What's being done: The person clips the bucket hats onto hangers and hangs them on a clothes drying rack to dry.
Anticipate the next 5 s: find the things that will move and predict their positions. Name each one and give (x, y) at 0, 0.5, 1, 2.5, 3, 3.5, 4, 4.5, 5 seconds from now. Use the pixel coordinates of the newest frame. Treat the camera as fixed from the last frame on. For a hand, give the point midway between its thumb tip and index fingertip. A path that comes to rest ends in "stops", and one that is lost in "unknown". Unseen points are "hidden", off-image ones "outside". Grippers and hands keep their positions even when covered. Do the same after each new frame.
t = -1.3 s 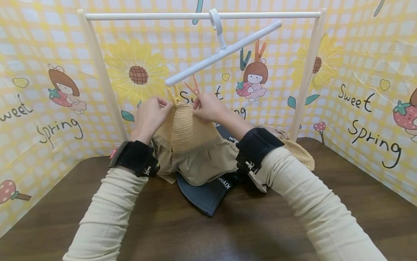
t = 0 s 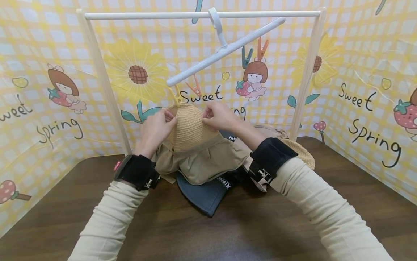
left hand: (168, 118) (169, 123) (171, 127) (187, 147) stops
right hand: (198, 119) (202, 123) (205, 128) (221, 143) (237, 146) (247, 145) (256, 145) (263, 145) (272, 145)

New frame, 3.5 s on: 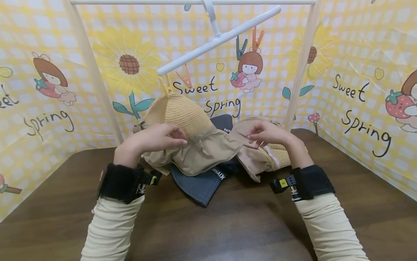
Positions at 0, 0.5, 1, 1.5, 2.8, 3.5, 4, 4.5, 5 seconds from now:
right hand: (241, 137) (250, 138) (258, 137) (266, 137) (282, 141) (289, 143) (296, 149) (295, 151) (297, 153)

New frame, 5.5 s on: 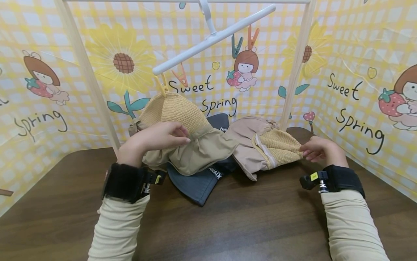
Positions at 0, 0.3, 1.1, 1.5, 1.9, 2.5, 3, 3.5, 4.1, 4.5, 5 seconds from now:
straw bucket hat with khaki brim: (182, 123) (182, 123) (182, 123) (182, 123) (176, 134) (174, 134) (159, 131) stops
straw bucket hat with pink brim: (261, 146) (260, 146) hidden hidden (262, 146) (261, 144) (262, 138) (268, 135) (273, 135) (280, 137) (282, 135)
left hand: (183, 139) (187, 140) (209, 141) (219, 144) (219, 146) (216, 146) (198, 147) (192, 147) stops

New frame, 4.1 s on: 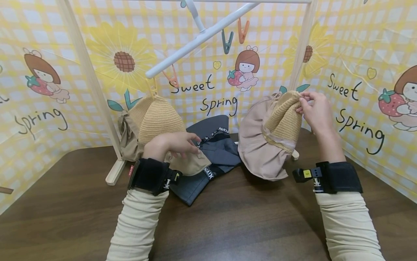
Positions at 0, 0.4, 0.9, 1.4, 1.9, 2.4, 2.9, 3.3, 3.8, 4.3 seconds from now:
straw bucket hat with khaki brim: (159, 130) (159, 130) (158, 129) (156, 127) (156, 127) (156, 127) (156, 127) (152, 126) (147, 130) (146, 130)
straw bucket hat with pink brim: (274, 135) (280, 136) (282, 135) (281, 134) (278, 134) (274, 135) (274, 136) stops
left hand: (194, 147) (194, 147) (195, 144) (196, 132) (195, 125) (195, 125) (194, 123) (182, 119) (172, 114) (168, 113)
right hand: (293, 97) (299, 99) (297, 95) (292, 93) (286, 93) (276, 95) (271, 96) stops

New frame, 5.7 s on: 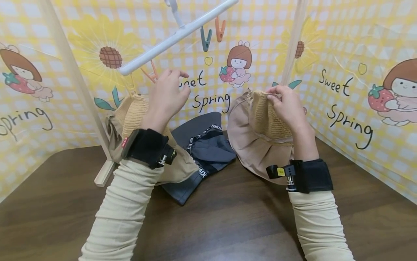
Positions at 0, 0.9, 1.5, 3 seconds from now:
left hand: (180, 81) (178, 74) (161, 56) unknown

